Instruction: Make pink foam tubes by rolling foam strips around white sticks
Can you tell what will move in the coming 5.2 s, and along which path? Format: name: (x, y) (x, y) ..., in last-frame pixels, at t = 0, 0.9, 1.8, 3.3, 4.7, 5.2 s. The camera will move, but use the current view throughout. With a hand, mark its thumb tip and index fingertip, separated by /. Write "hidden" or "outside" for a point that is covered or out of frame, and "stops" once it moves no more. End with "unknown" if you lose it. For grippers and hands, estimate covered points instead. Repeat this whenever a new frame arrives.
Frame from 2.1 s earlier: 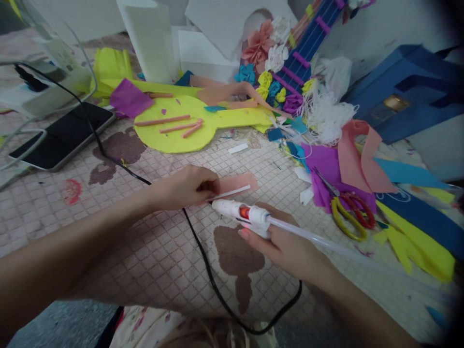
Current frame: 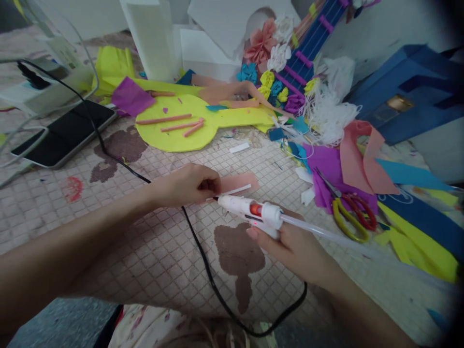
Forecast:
white hot glue gun: (255, 211) (244, 213) (285, 197) (287, 199) (310, 172) (311, 172)
left hand: (212, 195)/(216, 197) (212, 195)/(216, 196) (209, 194)/(220, 193) (215, 195)/(224, 195) (217, 192)/(226, 197) (215, 190)/(220, 192)
right hand: (251, 229)/(248, 222) (243, 230)/(238, 219) (280, 213)/(285, 220) (281, 213)/(285, 219) (301, 206)/(308, 220) (261, 188)/(250, 180)

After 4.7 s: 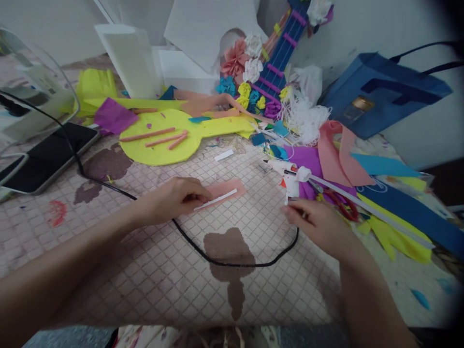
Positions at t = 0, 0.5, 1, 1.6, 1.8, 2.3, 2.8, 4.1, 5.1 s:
left hand: (203, 201)/(213, 205) (200, 199)/(206, 201) (195, 194)/(195, 194) (197, 199)/(200, 194) (193, 208)/(201, 198) (188, 207)/(198, 200) (200, 210)/(205, 203) (195, 201)/(200, 205) (197, 204)/(198, 209)
right hand: (283, 207)/(291, 219) (246, 192)/(234, 187) (244, 188)/(235, 181) (246, 197)/(234, 191) (249, 197)/(232, 188) (244, 192)/(235, 189) (243, 196)/(230, 190) (244, 200)/(234, 197) (244, 201)/(235, 200)

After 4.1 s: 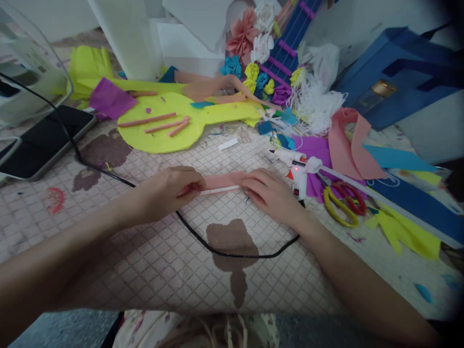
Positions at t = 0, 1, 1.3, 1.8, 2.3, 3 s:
right hand: (249, 191)/(238, 188) (248, 192)/(239, 191) (245, 191)/(238, 189) (243, 190)/(238, 189) (243, 188)/(240, 189) (247, 191)/(245, 195)

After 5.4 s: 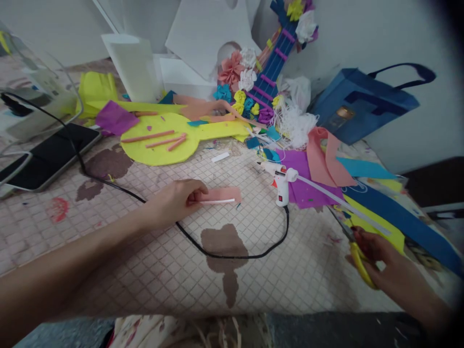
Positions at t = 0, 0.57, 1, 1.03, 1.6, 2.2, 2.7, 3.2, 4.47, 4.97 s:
pink foam strip: (218, 194) (225, 205) (228, 206) (228, 206) (228, 207) (227, 208) (226, 208) (226, 210) (201, 167) (186, 144)
long thin white stick: (215, 201) (219, 211) (216, 215) (216, 215) (215, 215) (215, 215) (215, 215) (216, 216) hidden (190, 135)
scissors with red and yellow handles: (355, 246) (262, 229) (262, 228) (262, 228) (262, 228) (260, 230) (260, 230) (262, 230) (339, 241) (333, 225)
left hand: (200, 203)/(205, 197) (202, 209)/(216, 188) (204, 208)/(222, 191) (204, 208)/(222, 191) (203, 208)/(221, 191) (202, 208)/(221, 193) (202, 208)/(220, 193) (203, 209)/(221, 194) (196, 172)/(196, 166) (179, 153)/(174, 134)
right hand: (346, 252)/(349, 236) (268, 237)/(269, 221) (269, 238)/(270, 222) (269, 237)/(270, 222) (269, 238)/(270, 222) (267, 240)/(268, 226) (264, 241)/(269, 230) (264, 241)/(270, 226) (331, 244)/(340, 238) unknown

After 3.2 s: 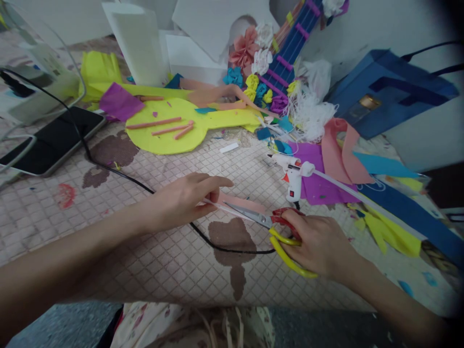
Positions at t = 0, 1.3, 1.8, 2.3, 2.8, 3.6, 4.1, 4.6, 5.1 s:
pink foam strip: (236, 203) (210, 157) (196, 131) (173, 83) (244, 186) (234, 202) (234, 201) (237, 202) (240, 202)
long thin white stick: (225, 209) hidden (201, 121) (222, 159) (242, 194) (233, 207) (232, 208) (236, 208) (239, 209)
scissors with red and yellow handles: (273, 226) (353, 241) (348, 224) (342, 205) stops
left hand: (211, 202)/(231, 187) (206, 162)/(205, 156) (187, 141)/(183, 119) (156, 109)/(140, 73) (217, 189)/(230, 176) (219, 203)/(228, 197) (215, 203)/(225, 200) (223, 202)/(229, 205) (229, 212)/(229, 213)
right hand: (273, 236)/(280, 222) (342, 243)/(352, 237) unknown

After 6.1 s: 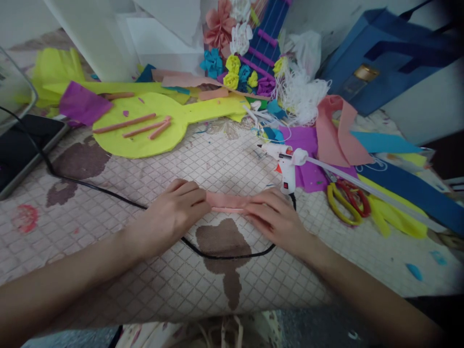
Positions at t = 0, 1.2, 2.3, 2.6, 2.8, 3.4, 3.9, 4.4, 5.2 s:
left hand: (206, 212)/(208, 217) (205, 207)/(206, 210) (205, 204)/(208, 204) (207, 206)/(208, 207) (207, 203)/(207, 207) (207, 204)/(204, 205) (204, 200)/(204, 199) (207, 202)/(208, 203) (207, 200)/(215, 196)
right hand: (251, 216)/(242, 213) (250, 208)/(245, 212) (248, 211)/(240, 212) (249, 210)/(240, 210) (251, 208)/(241, 209) (250, 205)/(241, 207) (250, 203)/(241, 201) (248, 202)/(241, 195) (248, 204)/(240, 203)

